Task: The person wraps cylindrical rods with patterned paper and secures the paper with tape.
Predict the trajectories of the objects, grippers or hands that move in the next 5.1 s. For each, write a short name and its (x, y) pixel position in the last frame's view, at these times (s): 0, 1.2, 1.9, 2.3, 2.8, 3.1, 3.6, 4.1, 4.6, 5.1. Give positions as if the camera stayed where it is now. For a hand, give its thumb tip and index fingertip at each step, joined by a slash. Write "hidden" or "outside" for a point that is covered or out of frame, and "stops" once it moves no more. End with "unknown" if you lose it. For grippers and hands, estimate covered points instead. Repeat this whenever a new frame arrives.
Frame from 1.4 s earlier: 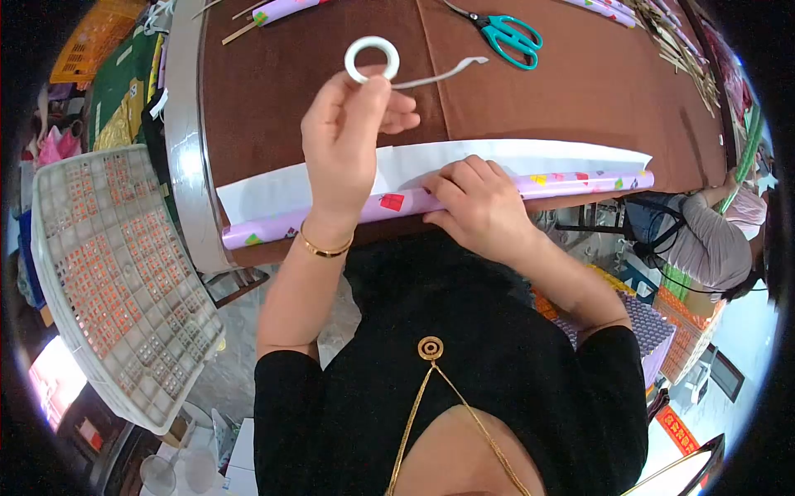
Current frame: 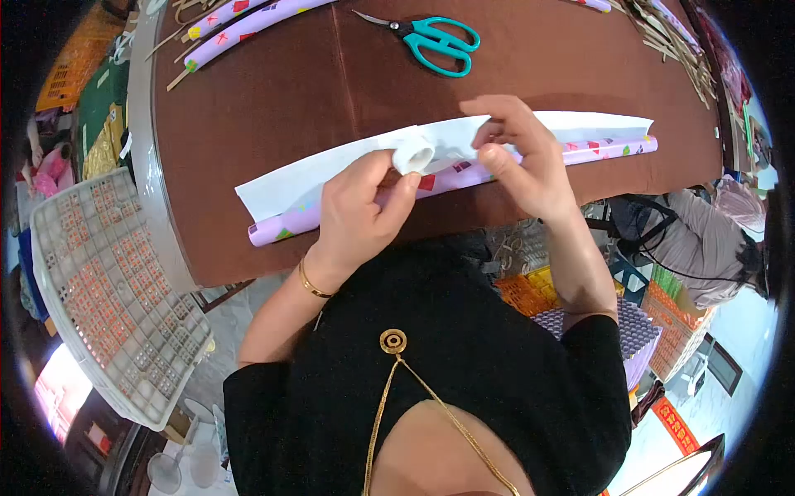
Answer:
white tape roll: (414, 155) (526, 116) (523, 110) (524, 115) (525, 117) (526, 118) (527, 119) (532, 120) (531, 127) (520, 128)
rod with partly wrapped purple gift paper: (453, 171) (455, 150) (454, 151) (459, 149) (460, 150) (459, 150) (462, 152) (464, 150) (473, 162) (478, 164)
left hand: (412, 174)/(401, 160) (406, 135)/(400, 133) (400, 128)/(396, 96) (402, 131)/(395, 95) (400, 130)/(393, 96) (401, 131)/(393, 97) (405, 132)/(396, 98) (408, 132)/(419, 104) (455, 196)/(459, 147) (443, 197)/(460, 153)
right hand: (473, 154)/(471, 111) (508, 121)/(526, 124) (503, 110)/(521, 111) stops

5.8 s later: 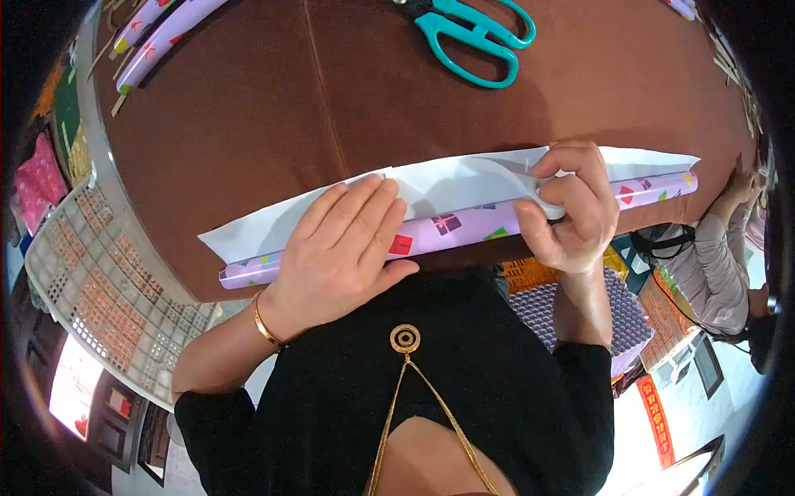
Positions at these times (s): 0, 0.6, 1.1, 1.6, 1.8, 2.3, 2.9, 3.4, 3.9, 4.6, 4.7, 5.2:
white tape roll: (547, 201) (545, 197) (581, 177) (599, 170) stops
rod with partly wrapped purple gift paper: (447, 217) (497, 210) (509, 205) (511, 205) (513, 203) (522, 204) (546, 201) (543, 201) (544, 201) (550, 200) (548, 202) (562, 202)
left hand: (398, 263)/(397, 208) (470, 228)/(487, 188) (471, 230)/(490, 180) (467, 233)/(516, 164) (472, 235)/(518, 162) (481, 248)/(524, 185) (504, 227)/(532, 191) (497, 238)/(536, 192) (497, 235)/(536, 193) (519, 223)/(536, 188) (516, 220)/(531, 190) (521, 242)/(560, 184)
right hand: (512, 198)/(549, 197) (512, 199)/(550, 197) (563, 176)/(592, 184) (582, 170)/(608, 175) (578, 166)/(606, 174) (583, 168)/(610, 175) (582, 174)/(611, 177) (581, 169)/(609, 174) (578, 165)/(605, 170) (578, 165)/(604, 169) (578, 169)/(605, 171) (584, 174)/(612, 173)

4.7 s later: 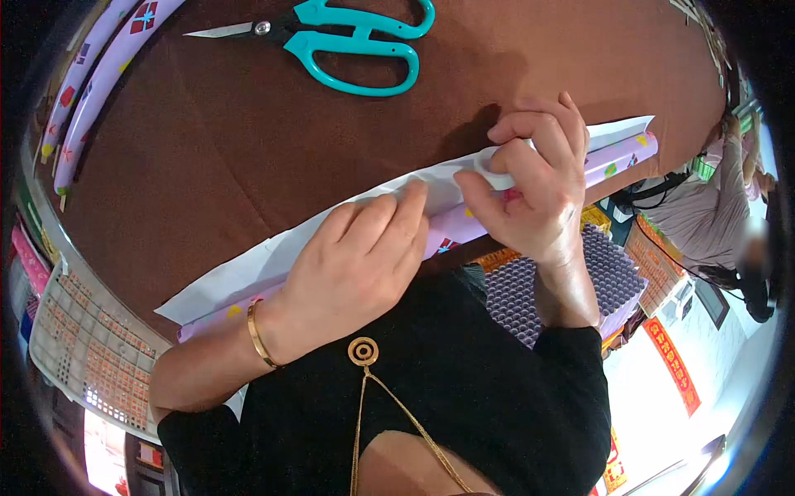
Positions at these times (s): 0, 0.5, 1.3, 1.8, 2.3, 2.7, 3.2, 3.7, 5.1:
white tape roll: (493, 170) (504, 167) (583, 144) (581, 145) (556, 159) (557, 158) (560, 159) (598, 146) (596, 143)
rod with partly wrapped purple gift paper: (439, 223) (463, 215) (471, 206) (470, 209) (447, 229) (469, 226) (498, 226) (491, 215) (515, 224)
left hand: (404, 251)/(412, 217) (422, 267)/(451, 200) (427, 259)/(458, 194) (426, 259)/(460, 198) (406, 281)/(430, 220) (430, 214)/(456, 183) (497, 180)/(510, 161) (491, 154)/(512, 136) (511, 213)/(541, 147)
right hand: (474, 174)/(506, 174) (485, 177)/(518, 171) (565, 140)/(594, 147) (560, 139)/(590, 146) (536, 154)/(565, 160) (537, 153)/(567, 161) (538, 153)/(568, 159) (580, 147)/(608, 146) (580, 139)/(605, 140)

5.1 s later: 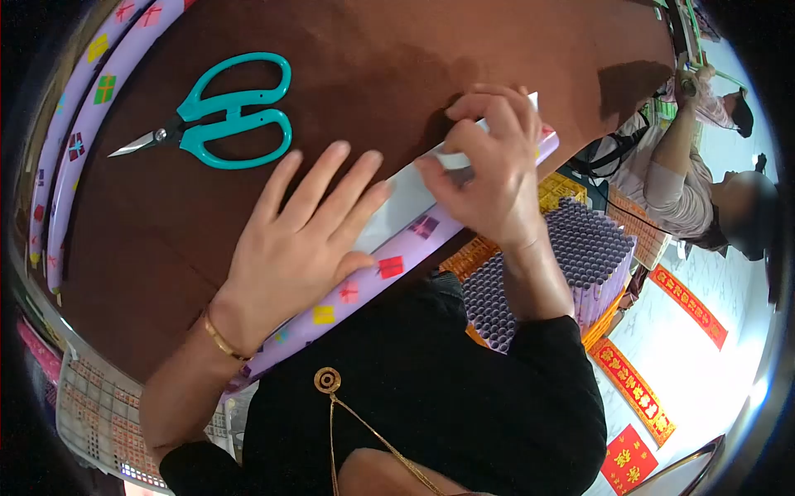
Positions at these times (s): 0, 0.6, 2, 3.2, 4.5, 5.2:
white tape roll: (452, 157) (451, 157) (499, 117) (547, 89) (540, 105) (540, 105)
rod with partly wrapped purple gift paper: (366, 275) (370, 272) (403, 252) hidden (278, 265) (334, 219)
teal-handled scissors: (214, 119) (214, 119) (214, 119) (214, 119) (222, 83) (484, 87)
left hand: (369, 262)/(380, 191) (355, 209)/(374, 181) (395, 188)/(414, 156) unknown
right hand: (435, 158)/(458, 152) (431, 162)/(459, 155) (476, 116)/(505, 111) (525, 88)/(553, 86) (240, 119)/(211, 89) (498, 181)/(531, 123)

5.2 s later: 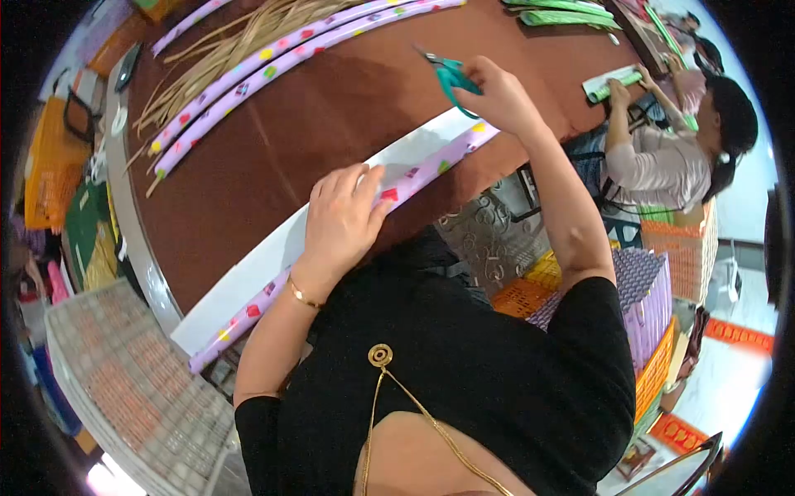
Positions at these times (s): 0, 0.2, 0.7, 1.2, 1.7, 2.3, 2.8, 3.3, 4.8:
white tape roll: (494, 92) (494, 92) (495, 91) (486, 84) (494, 77) (494, 76) (493, 76) (484, 62) (432, 50)
rod with partly wrapped purple gift paper: (388, 192) (384, 194) (384, 194) (384, 194) (384, 194) (384, 194) (384, 194) (384, 194) (329, 242)
teal-handled scissors: (452, 78) (530, 109) (546, 139) (537, 137) (526, 128) (517, 127) (516, 126) (519, 121) (526, 90)
left hand: (384, 202)/(378, 169) (429, 124)/(422, 100) (492, 99)/(483, 87) (486, 91)/(477, 81) (495, 85)/(494, 83) (496, 85)/(493, 82) (496, 86)/(493, 80) (489, 75)/(486, 71) (299, 291)/(283, 268)
right hand: (454, 89)/(466, 73) (525, 117)/(536, 105) (552, 144)/(564, 142) (546, 143)/(557, 141) (533, 137)/(547, 133) (524, 133)/(538, 134) (522, 132)/(538, 132) (521, 124)/(532, 126) (532, 93)/(542, 80)

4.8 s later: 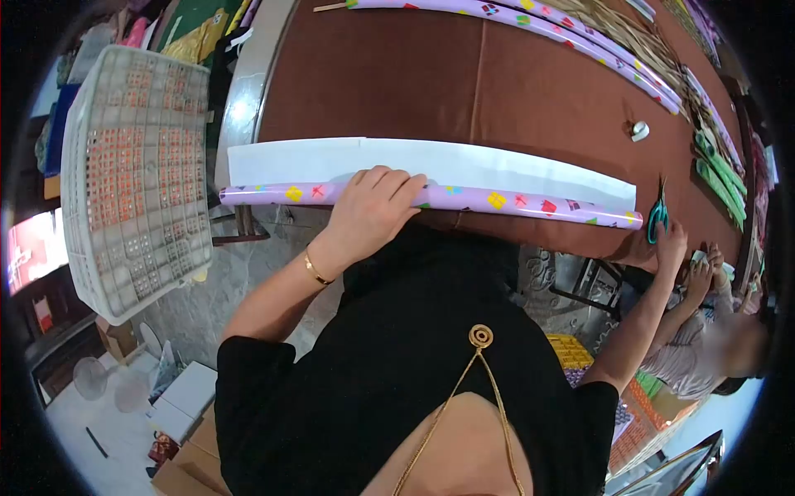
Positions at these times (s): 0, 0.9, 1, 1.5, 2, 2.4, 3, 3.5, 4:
rod with partly wrapped purple gift paper: (441, 188) (480, 188) (477, 188) (481, 192) (510, 190) (505, 187) (484, 186) (467, 179) (466, 178)
teal-handled scissors: (658, 215) (584, 115) (563, 108) (539, 109) (529, 89) stops
left hand: (413, 210)/(422, 179) (451, 216)/(455, 175) (428, 214)/(430, 171) (446, 219)/(444, 176) (483, 217)/(490, 171) (482, 216)/(482, 175) (324, 157)/(291, 123) (318, 158)/(282, 118) (315, 162)/(273, 118)
right hand: (662, 220)/(674, 218) (586, 127)/(597, 114) (569, 119)/(579, 106) (539, 120)/(553, 108) (511, 130)/(521, 94) (496, 141)/(502, 93) (334, 131)/(324, 123) (326, 145)/(319, 142) (324, 151)/(319, 147)

